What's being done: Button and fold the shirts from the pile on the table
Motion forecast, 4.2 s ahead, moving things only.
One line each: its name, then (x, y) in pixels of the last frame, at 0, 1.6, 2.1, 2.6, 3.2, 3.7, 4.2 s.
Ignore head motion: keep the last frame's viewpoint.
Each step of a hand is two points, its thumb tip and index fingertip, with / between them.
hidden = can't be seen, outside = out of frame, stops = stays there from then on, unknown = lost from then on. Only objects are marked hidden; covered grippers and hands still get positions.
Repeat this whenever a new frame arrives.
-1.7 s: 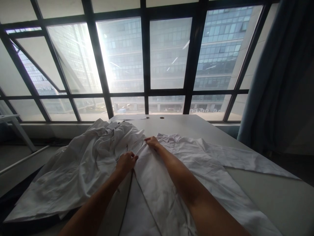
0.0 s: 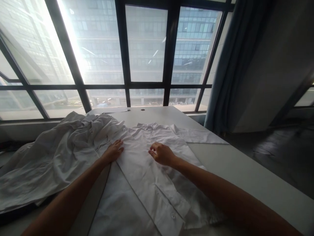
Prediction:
left hand: (123, 148)/(124, 142) (147, 163)/(146, 152) (154, 189)/(157, 173) (155, 193)/(154, 194) (133, 161)/(132, 153) (121, 140)/(118, 141) (118, 136)/(116, 137)

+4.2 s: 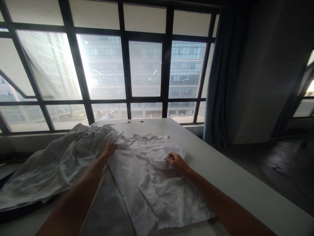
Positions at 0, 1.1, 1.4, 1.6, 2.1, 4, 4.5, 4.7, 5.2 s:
white long-sleeved button shirt: (148, 174) (148, 176) (147, 176) (147, 176) (148, 175) (149, 178) (152, 178) (153, 178) (156, 178)
left hand: (117, 145)/(115, 146) (130, 151)/(126, 146) (131, 150)/(129, 145) (134, 153)/(131, 148) (137, 157)/(133, 151) (116, 154)/(111, 153) unknown
right hand: (167, 159)/(165, 159) (179, 212)/(156, 180) (161, 195)/(154, 169) (164, 207)/(156, 172) (158, 160)/(161, 151) (167, 146)/(170, 144) stops

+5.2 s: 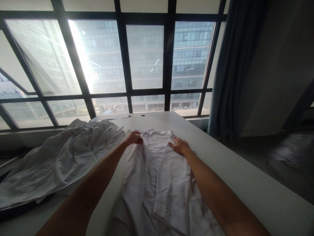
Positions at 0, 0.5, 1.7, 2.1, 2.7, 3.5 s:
white long-sleeved button shirt: (157, 175) (158, 172) (156, 175) (155, 181) (156, 182) (156, 185)
left hand: (140, 137)/(141, 136) (133, 137)/(133, 133) (126, 161)/(128, 161) outside/(123, 219) outside outside/(109, 231)
right hand: (169, 143)/(173, 139) (145, 183)/(132, 178) (143, 198)/(137, 198) (145, 186)/(137, 187) (147, 182)/(142, 184) (148, 175)/(144, 171)

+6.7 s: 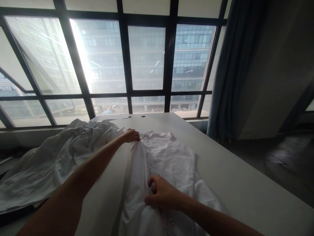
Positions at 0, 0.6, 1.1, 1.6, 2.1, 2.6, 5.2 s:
white long-sleeved button shirt: (162, 178) (159, 176) (162, 175) (158, 165) (160, 165) (152, 168) (151, 163)
left hand: (142, 138)/(140, 136) (135, 138)/(133, 138) (136, 139)/(136, 137) (141, 179)/(141, 164) (142, 189)/(140, 189) (112, 174)/(110, 175) unknown
right hand: (147, 204)/(147, 188) (147, 225)/(144, 221) (142, 212)/(140, 206) (153, 169)/(144, 164) (146, 165)/(142, 162) (116, 183)/(110, 175) (150, 178)/(145, 171)

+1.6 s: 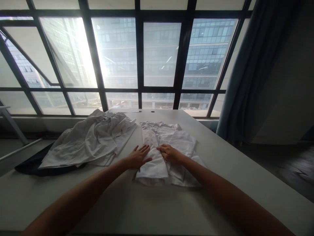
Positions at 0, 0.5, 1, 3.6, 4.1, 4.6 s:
white long-sleeved button shirt: (167, 151) (169, 150) (162, 151) (160, 148) (157, 155) (160, 157)
left hand: (152, 160)/(152, 149) (154, 164)/(151, 165) (131, 151)/(127, 154) unknown
right hand: (162, 153)/(154, 149) (157, 149)/(153, 147) (134, 158)/(129, 152) (159, 159)/(155, 154) (160, 150)/(158, 145) (166, 153)/(166, 149)

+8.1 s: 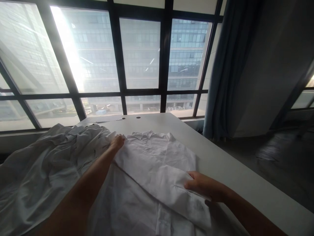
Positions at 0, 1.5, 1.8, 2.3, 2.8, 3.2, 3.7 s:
white long-sleeved button shirt: (152, 180) (153, 188) (154, 186) (155, 188) (157, 191) (153, 187) (147, 182)
left hand: (125, 138)/(122, 137) (169, 162)/(166, 158) (167, 162)/(163, 159) (173, 174)/(168, 174) (164, 192)/(167, 187) (128, 141)/(124, 144) (119, 141)/(118, 143)

